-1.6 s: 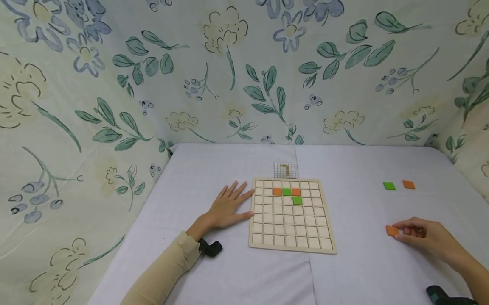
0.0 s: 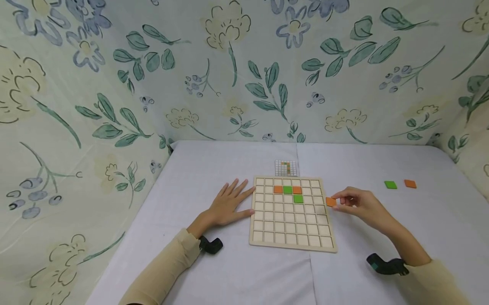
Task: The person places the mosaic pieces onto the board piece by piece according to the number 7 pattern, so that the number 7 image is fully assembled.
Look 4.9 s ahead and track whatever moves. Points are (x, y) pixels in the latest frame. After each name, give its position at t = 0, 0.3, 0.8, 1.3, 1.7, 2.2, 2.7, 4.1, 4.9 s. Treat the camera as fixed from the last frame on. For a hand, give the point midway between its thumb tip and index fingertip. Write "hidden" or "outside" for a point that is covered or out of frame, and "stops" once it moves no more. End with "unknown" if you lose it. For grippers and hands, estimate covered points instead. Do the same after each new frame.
orange square mosaic tile: (331, 202) (317, 203) (301, 205) stops
right hand: (337, 205) (323, 206) (307, 207) (305, 209) (305, 210) (315, 200) (347, 185) (395, 185) (400, 186)

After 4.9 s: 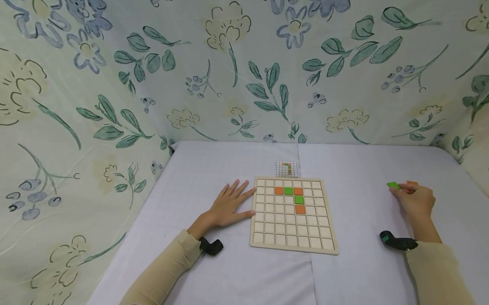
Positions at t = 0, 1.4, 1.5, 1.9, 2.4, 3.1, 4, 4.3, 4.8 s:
green square mosaic tile: (393, 185) (359, 184) (352, 185) (330, 194) (313, 205) (304, 216) stops
right hand: (403, 188) (367, 187) (360, 188) (338, 197) (320, 207) (309, 219) (309, 219) (318, 209) (344, 193)

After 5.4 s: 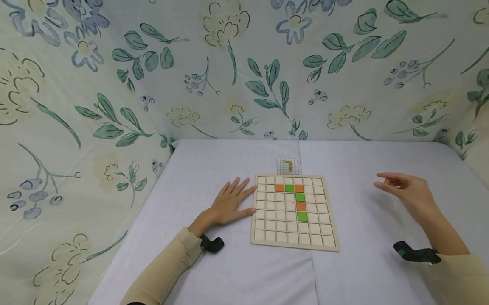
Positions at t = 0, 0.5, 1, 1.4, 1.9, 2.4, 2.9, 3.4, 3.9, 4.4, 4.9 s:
orange square mosaic tile: (415, 182) (415, 182) (415, 182) (415, 182) (415, 181) (414, 180) (416, 180) (409, 179) (390, 184) (366, 193) (346, 201)
right hand: (382, 181) (400, 180) (413, 180) (422, 181) (421, 183) (426, 186) (424, 184) (419, 181) (401, 188) (375, 197) (354, 205)

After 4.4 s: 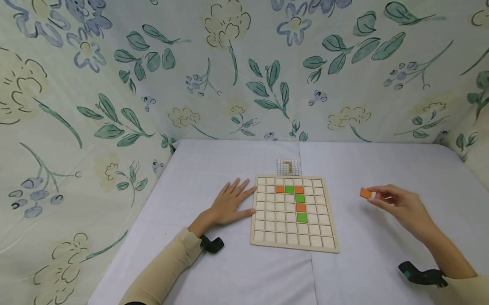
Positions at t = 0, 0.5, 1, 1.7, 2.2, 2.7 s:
orange square mosaic tile: (365, 193) (346, 201) (325, 213) (309, 224) (304, 227) (303, 227)
right hand: (375, 197) (354, 205) (331, 217) (314, 226) (310, 230) (309, 230)

